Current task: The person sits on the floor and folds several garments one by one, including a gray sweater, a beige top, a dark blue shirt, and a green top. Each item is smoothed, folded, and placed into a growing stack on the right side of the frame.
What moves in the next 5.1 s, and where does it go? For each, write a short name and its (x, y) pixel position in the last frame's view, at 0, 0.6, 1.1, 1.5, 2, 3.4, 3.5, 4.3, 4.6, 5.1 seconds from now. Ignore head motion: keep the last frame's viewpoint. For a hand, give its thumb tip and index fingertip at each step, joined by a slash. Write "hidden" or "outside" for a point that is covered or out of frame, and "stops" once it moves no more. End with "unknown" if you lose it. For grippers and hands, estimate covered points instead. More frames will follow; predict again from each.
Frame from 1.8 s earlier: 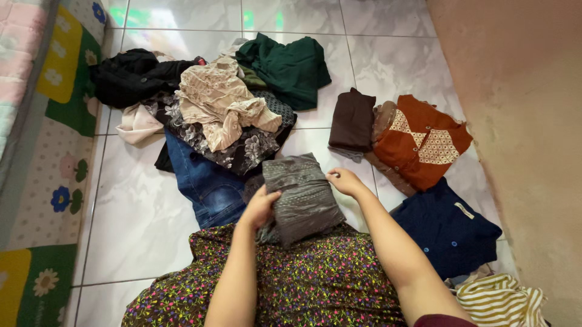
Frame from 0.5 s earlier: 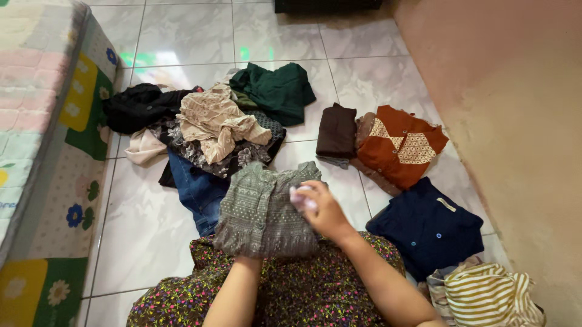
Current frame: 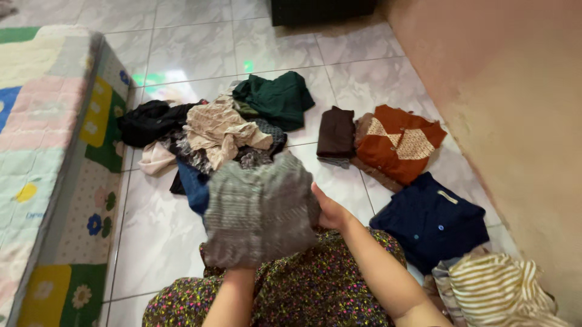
gray knit sweater: (261, 211) (367, 220) (424, 229) (434, 219) stops
beige striped blouse: (223, 130) (223, 130) (223, 130) (223, 130) (223, 130) (212, 143) (211, 149) (233, 174) (249, 175) (232, 179)
left hand: (236, 202)/(266, 194) (317, 203)/(336, 212) (366, 225)/(365, 224) (315, 237)/(314, 247) (274, 250)/(258, 249) (226, 201)/(223, 200) (223, 197)/(221, 197) (190, 190)/(187, 186) (176, 195)/(175, 194) (245, 215)/(239, 186)
right hand: (313, 186)/(292, 195) (407, 219)/(405, 210) (450, 241)/(458, 242) (465, 234)/(499, 237) (389, 194)/(396, 180) (226, 165)/(226, 157) (236, 185)/(237, 180) (312, 158)/(304, 159) (333, 148)/(328, 151) (256, 197)/(253, 201)

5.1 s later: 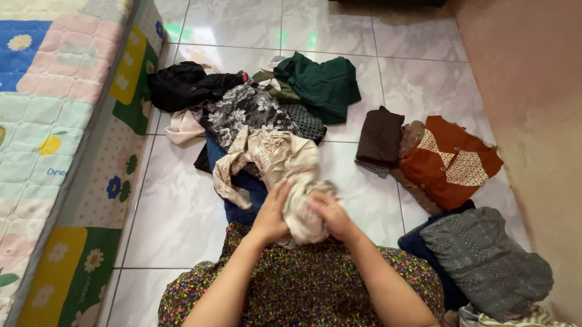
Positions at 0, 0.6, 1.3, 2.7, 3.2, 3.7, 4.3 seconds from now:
beige striped blouse: (286, 177) (270, 187) (249, 181) (286, 202) (289, 192) (287, 197) (322, 186)
small lilac sock: hidden hidden (332, 165) (344, 132) stops
left hand: (294, 218)/(292, 186) (232, 181)/(237, 176) (228, 185)/(243, 179) (214, 175)/(234, 166) (243, 178)/(223, 161) (264, 220)/(261, 212) (286, 237)/(286, 216)
right hand: (310, 202)/(305, 205) (343, 177)/(338, 177) (333, 179)/(347, 158) (359, 169)/(352, 170) (352, 174)/(360, 168) (308, 199)/(307, 188) (345, 171)/(328, 166)

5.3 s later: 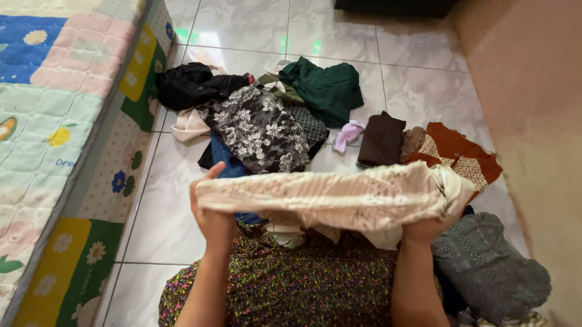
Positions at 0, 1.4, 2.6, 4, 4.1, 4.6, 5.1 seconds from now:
beige striped blouse: (332, 198) (282, 177) stops
left hand: (219, 184)/(216, 175) (275, 196)/(270, 188) (268, 190)/(270, 190) (291, 187)/(292, 190) (291, 192)/(291, 190) (295, 195)/(292, 193) (297, 197)/(298, 192)
right hand: (460, 192)/(453, 170) (311, 188)/(309, 185) (287, 189)/(281, 186) (308, 189)/(310, 183) (305, 192)/(306, 184) (303, 194)/(301, 189) (306, 190)/(305, 186)

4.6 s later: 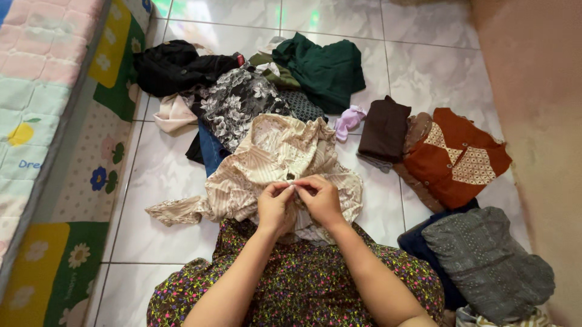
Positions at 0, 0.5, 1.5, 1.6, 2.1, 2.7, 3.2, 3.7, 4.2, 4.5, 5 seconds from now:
left hand: (291, 187)/(288, 185) (294, 190)/(295, 184) (293, 187)/(287, 187) (293, 188)/(287, 186) (296, 190)/(288, 189) (270, 176)/(263, 176) (286, 185)/(285, 187) (300, 202)/(299, 192) (287, 183)/(289, 188) (283, 185)/(287, 186) (285, 184)/(285, 179)
right hand: (299, 188)/(297, 182) (303, 184)/(302, 179) (300, 188)/(298, 177) (299, 187)/(298, 178) (299, 187)/(299, 184) (295, 200)/(294, 188) (308, 178)/(305, 182) (308, 177)/(310, 174) (295, 191)/(295, 181) (296, 189)/(304, 182) (295, 187)/(298, 180)

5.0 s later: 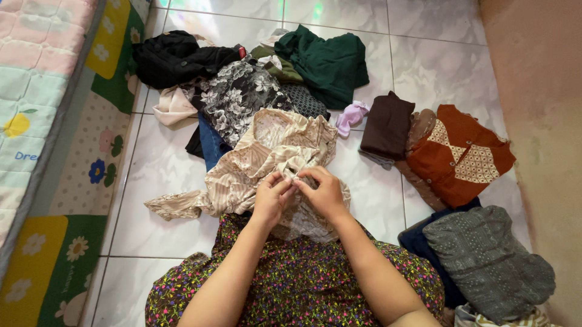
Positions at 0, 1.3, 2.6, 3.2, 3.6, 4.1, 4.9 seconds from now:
left hand: (286, 179)/(287, 174) (286, 178)/(285, 176) (291, 181)/(281, 169) (298, 186)/(287, 169) (296, 183)/(284, 171) (289, 181)/(277, 171) (285, 177)/(293, 175)
right hand: (297, 183)/(300, 175) (300, 180)/(303, 177) (298, 184)/(298, 178) (300, 180)/(299, 178) (301, 179)/(299, 178) (300, 184)/(298, 178) (328, 162)/(326, 157)

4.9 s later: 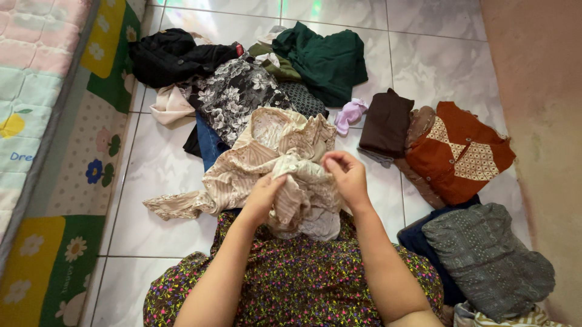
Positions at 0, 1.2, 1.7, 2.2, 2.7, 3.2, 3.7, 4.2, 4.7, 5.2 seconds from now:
beige striped blouse: (276, 169) (276, 186) (279, 181) (270, 204) (280, 218) (270, 196) (285, 188) (319, 81) (292, 178) (281, 156)
left hand: (283, 177)/(291, 174) (315, 264)/(310, 265) (291, 188)/(288, 180) (268, 187)/(269, 154) (284, 210)/(281, 209) (178, 154)/(182, 150) (138, 143)/(149, 135) (149, 81)/(130, 83) (210, 244)/(208, 240) (205, 164)/(210, 163)
right hand: (326, 161)/(323, 156) (321, 173)/(326, 162) (311, 176)/(312, 170) (276, 249)/(269, 239) (323, 209)/(316, 200) (359, 201)/(342, 187) (426, 171)/(419, 162) (580, 136)/outside (401, 229)/(396, 224) (365, 165)/(363, 163)

